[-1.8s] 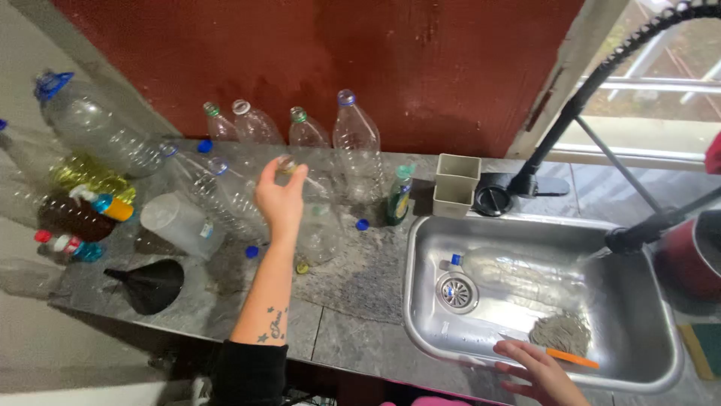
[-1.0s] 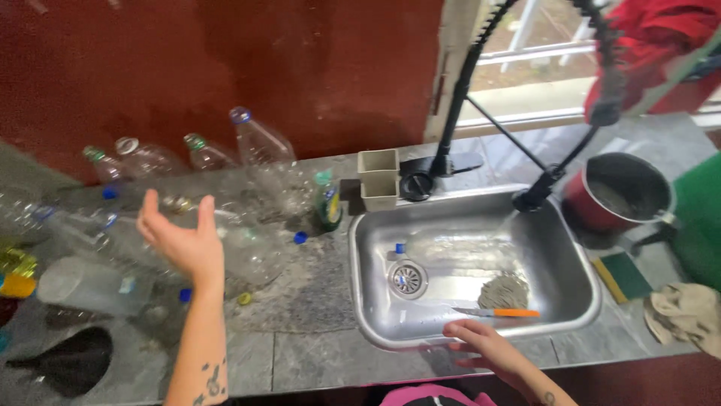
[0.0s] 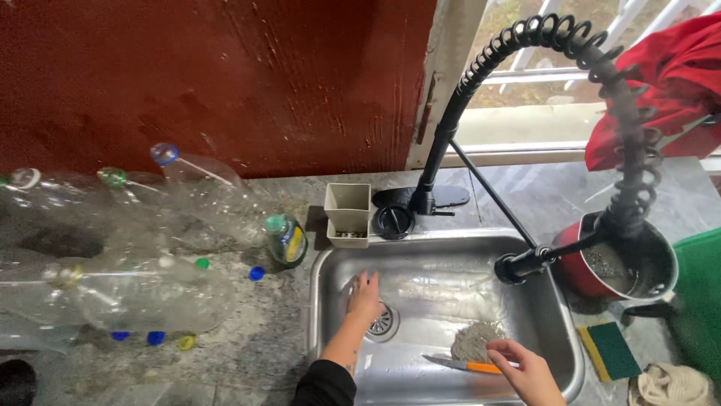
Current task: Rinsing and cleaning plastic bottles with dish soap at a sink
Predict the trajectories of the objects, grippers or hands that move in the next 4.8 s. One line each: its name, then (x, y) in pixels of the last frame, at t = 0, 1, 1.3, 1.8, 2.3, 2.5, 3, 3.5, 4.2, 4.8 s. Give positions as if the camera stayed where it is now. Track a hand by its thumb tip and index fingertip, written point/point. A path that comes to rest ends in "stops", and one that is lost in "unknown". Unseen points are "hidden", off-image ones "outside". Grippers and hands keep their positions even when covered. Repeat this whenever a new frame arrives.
clear plastic bottle with blue cap: (439, 291) (457, 343) (437, 346) (388, 340) (408, 328) (407, 327) (390, 327) (369, 346) (298, 351) (284, 352)
steel wool scourer: (602, 265) (602, 265) (602, 265) (602, 265) (597, 256) (601, 249) (484, 330) (436, 226) (429, 299) (414, 321)
left hand: (379, 304)/(374, 275) outside outside/(368, 353) outside/(339, 365) outside/(347, 357) outside/(345, 357) outside/(340, 359) outside/(312, 384) outside (246, 395)/(217, 355)
right hand: (491, 355)/(487, 351) (552, 308)/(545, 290) (517, 309)/(506, 300) (597, 246)/(605, 239) (580, 270)/(599, 257) (592, 264)/(616, 250) (480, 348)/(486, 313) (431, 216)/(448, 205) (421, 294)/(423, 286) (402, 338)/(411, 309)

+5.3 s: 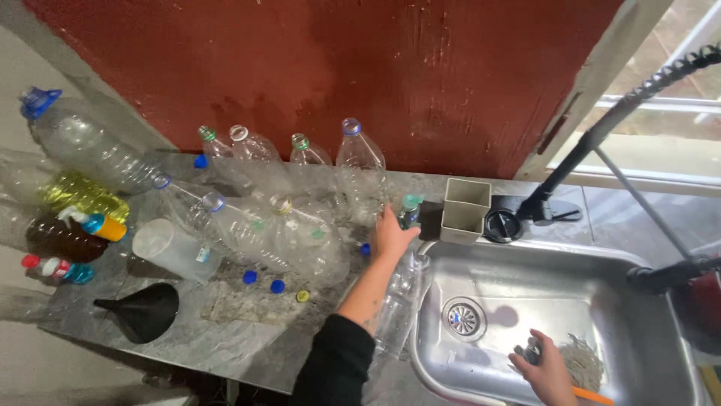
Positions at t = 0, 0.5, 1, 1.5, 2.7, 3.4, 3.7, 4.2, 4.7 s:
clear plastic bottle with blue cap: (395, 304) (395, 304) (395, 304) (395, 304) (395, 304) (395, 304) (395, 304) (376, 323) (394, 323)
steel wool scourer: (531, 352) (538, 353) (531, 349) (525, 346) (523, 353) (554, 382) (586, 380) (521, 340) (398, 352)
green dish soap bottle: (408, 217) (436, 215) (500, 326) (454, 309) (477, 314) (413, 201) (409, 211) (412, 217) (412, 217)
left hand: (418, 229)/(386, 203) (428, 214)/(408, 196) (454, 312)/(459, 309) (417, 308)/(438, 304) (456, 306)/(447, 301) (424, 209)/(403, 207) (419, 227)/(391, 208) (362, 367)/(330, 319) (397, 383)/(362, 322)
right hand: (510, 354)/(531, 330) (521, 357)/(535, 338) (513, 384)/(516, 358) (512, 361)/(513, 331) (509, 364)/(516, 352) (540, 390)/(548, 374) (575, 376)/(578, 368) (516, 332)/(513, 328) (396, 364)/(390, 354)

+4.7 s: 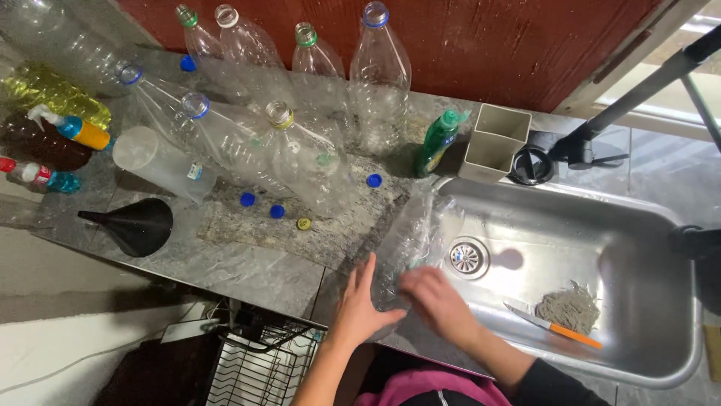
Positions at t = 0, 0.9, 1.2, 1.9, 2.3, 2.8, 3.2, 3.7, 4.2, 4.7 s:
clear plastic bottle with blue cap: (402, 257) (413, 259) (419, 258) (421, 254) stops
steel wool scourer: (410, 289) (437, 263) (447, 252) (439, 269) (423, 281) (424, 269) (434, 259) (430, 271) (418, 280) (422, 276)
left hand: (403, 315)/(371, 254) (408, 316)/(380, 254) (421, 313)/(392, 250) (421, 312)/(391, 249) (417, 313)/(392, 251) (420, 313)/(391, 251) (421, 313)/(390, 251) (423, 312)/(391, 250) (419, 312)/(389, 250) (416, 310)/(389, 248)
right hand: (405, 299)/(400, 288) (434, 267)/(425, 263) (441, 259)/(436, 256) (437, 272)/(429, 275) (418, 290)/(410, 288) (412, 267)/(415, 273) (431, 261)/(423, 258) (426, 277)/(418, 274) (418, 290)/(405, 284) (415, 286)/(417, 286)

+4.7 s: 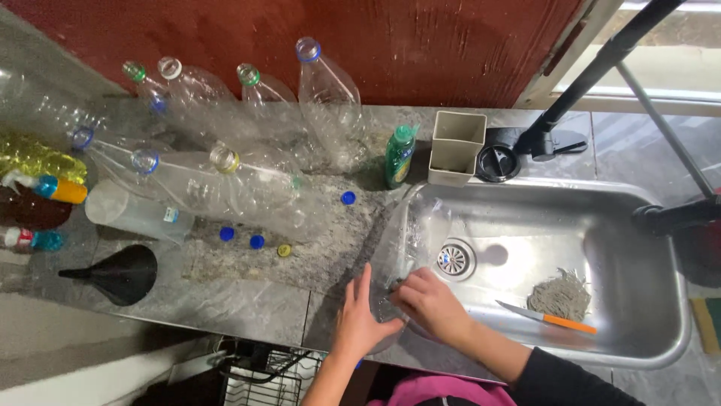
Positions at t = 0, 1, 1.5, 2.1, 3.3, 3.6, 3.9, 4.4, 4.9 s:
steel wool scourer: (398, 290) (416, 268) (449, 240) (399, 289) (406, 268) (403, 268) (398, 285) (400, 289) (389, 287)
left hand: (399, 324)/(365, 265) (405, 322)/(367, 265) (396, 315)/(360, 264) (413, 312)/(374, 262) stops
right hand: (392, 302)/(394, 301) (402, 283)/(407, 284) (432, 244)/(438, 232) (397, 300)/(387, 289) (401, 274)/(396, 271) (400, 291)/(394, 284) (398, 298)/(391, 289) (396, 300)/(394, 295) (383, 295)/(381, 285)

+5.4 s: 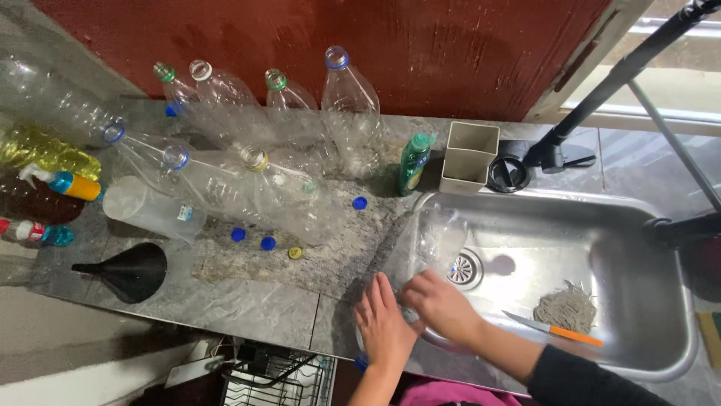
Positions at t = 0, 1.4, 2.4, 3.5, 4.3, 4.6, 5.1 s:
steel wool scourer: (411, 294) (406, 292) (413, 278) (410, 279) (410, 280) (413, 276) (410, 286)
right hand: (404, 321)/(404, 300) (400, 304)/(405, 297) (407, 282)/(413, 287) (398, 286)/(408, 289) (399, 292)/(405, 292) (402, 284)/(410, 285) (404, 299)/(407, 296)

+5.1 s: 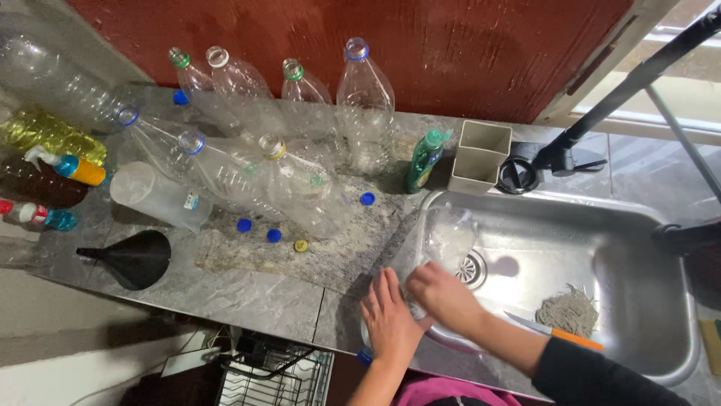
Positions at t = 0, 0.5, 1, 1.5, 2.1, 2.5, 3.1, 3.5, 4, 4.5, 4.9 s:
clear plastic bottle with blue cap: (422, 270) (423, 270) (420, 269) (413, 265) (409, 266) (409, 265) stops
steel wool scourer: (418, 283) (434, 264) (479, 241) (444, 265) (419, 290) (427, 269) (419, 272) (413, 280) (417, 272) (419, 268) (409, 278)
left hand: (432, 319)/(387, 271) (434, 317)/(389, 271) (431, 314)/(385, 271) (421, 309)/(379, 262) (417, 305)/(381, 259) stops
right hand: (411, 295)/(414, 292) (427, 266)/(424, 269) (461, 237)/(461, 235) (440, 250)/(444, 248) (423, 278)/(424, 272) (421, 275)/(414, 270) (417, 282)/(409, 274) (411, 291)/(404, 283) (417, 282)/(408, 276) (415, 278)/(410, 271) (409, 286)/(405, 279)

